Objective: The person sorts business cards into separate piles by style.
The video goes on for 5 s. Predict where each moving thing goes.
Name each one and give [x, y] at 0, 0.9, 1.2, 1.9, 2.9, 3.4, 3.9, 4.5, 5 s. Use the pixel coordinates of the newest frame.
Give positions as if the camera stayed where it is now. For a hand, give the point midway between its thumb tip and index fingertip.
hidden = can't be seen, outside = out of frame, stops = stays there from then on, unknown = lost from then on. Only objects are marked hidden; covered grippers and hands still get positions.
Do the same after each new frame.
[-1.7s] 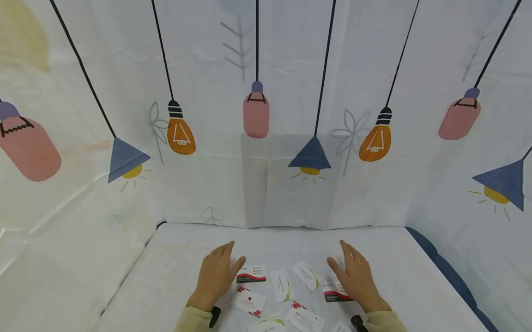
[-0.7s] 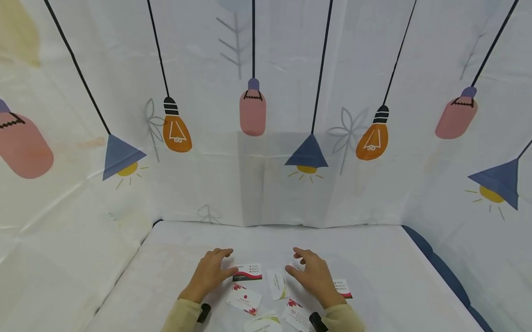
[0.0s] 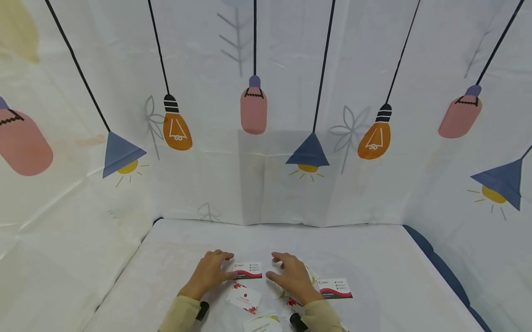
white business card with red and black wave: [248, 270] [248, 270] [248, 270] [247, 270] [247, 268] [246, 265] [245, 258] [239, 254] [238, 257]
left hand: [235, 270] [237, 274] [237, 274] [237, 275] [238, 272] [235, 265] [233, 257] [228, 254] [227, 257]
right hand: [269, 268] [263, 270] [262, 271] [259, 271] [259, 269] [259, 263] [256, 257] [251, 255] [251, 258]

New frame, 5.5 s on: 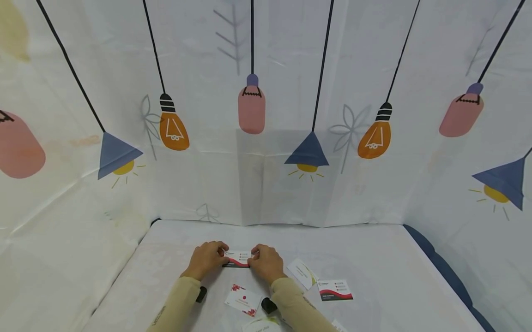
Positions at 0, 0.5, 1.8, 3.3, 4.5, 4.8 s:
left hand: [226, 259] [226, 261] [237, 261] [267, 268] [312, 286] [319, 288]
right hand: [250, 261] [250, 262] [252, 263] [303, 269] [343, 284] [345, 287]

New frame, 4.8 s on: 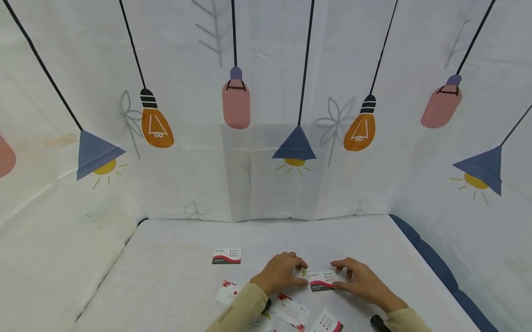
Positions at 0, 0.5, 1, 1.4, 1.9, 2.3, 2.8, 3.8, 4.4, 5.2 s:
white business card with red and black wave: [324, 280] [324, 280] [324, 280] [324, 279] [325, 279] [325, 278] [325, 278] [321, 278] [314, 273] [298, 266]
left hand: [309, 281] [315, 285] [315, 286] [315, 285] [316, 284] [315, 282] [316, 281] [312, 274] [305, 269] [288, 263]
right hand: [334, 278] [335, 280] [335, 282] [335, 281] [335, 281] [335, 280] [336, 280] [332, 276] [326, 270] [309, 266]

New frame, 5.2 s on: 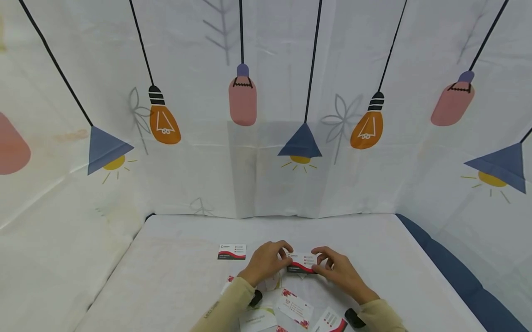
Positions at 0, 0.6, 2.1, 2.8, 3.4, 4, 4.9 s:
white business card with red and black wave: [303, 263] [291, 262] [264, 251] [250, 247] [237, 246] [232, 247] [232, 249]
left hand: [293, 260] [282, 257] [255, 247] [241, 245] [226, 243] [222, 245] [222, 247]
right hand: [314, 263] [303, 262] [276, 251] [262, 247] [248, 245] [243, 247] [244, 250]

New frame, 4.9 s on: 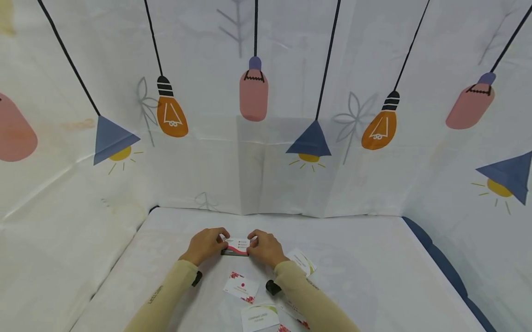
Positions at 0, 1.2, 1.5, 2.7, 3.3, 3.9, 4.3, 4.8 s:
left hand: [226, 244] [225, 246] [227, 245] [243, 250] [263, 258] [286, 276] [303, 296] [316, 320]
right hand: [248, 248] [248, 248] [249, 248] [266, 256] [281, 261] [299, 276] [312, 285] [326, 299]

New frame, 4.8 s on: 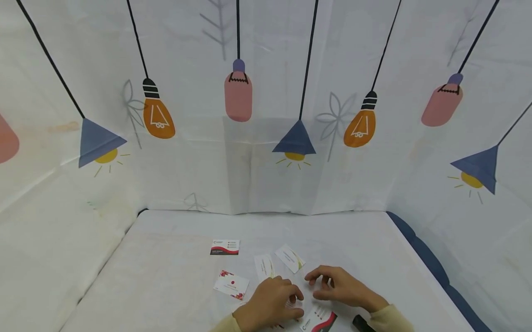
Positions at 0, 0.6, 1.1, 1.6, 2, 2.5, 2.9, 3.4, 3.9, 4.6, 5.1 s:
white business card with red and black wave: [319, 320] [319, 318] [318, 317] [318, 318] [319, 318] [318, 317] [316, 315] [314, 310] [312, 307] [307, 303] [298, 299]
left hand: [303, 312] [314, 330] outside [312, 330] [313, 330] [312, 323] [308, 316] [305, 309] [302, 305] [298, 297] [289, 292]
right hand: [313, 291] [322, 308] [322, 315] [325, 316] [326, 314] [326, 310] [326, 309] [327, 306] [324, 303] [322, 297] [314, 296]

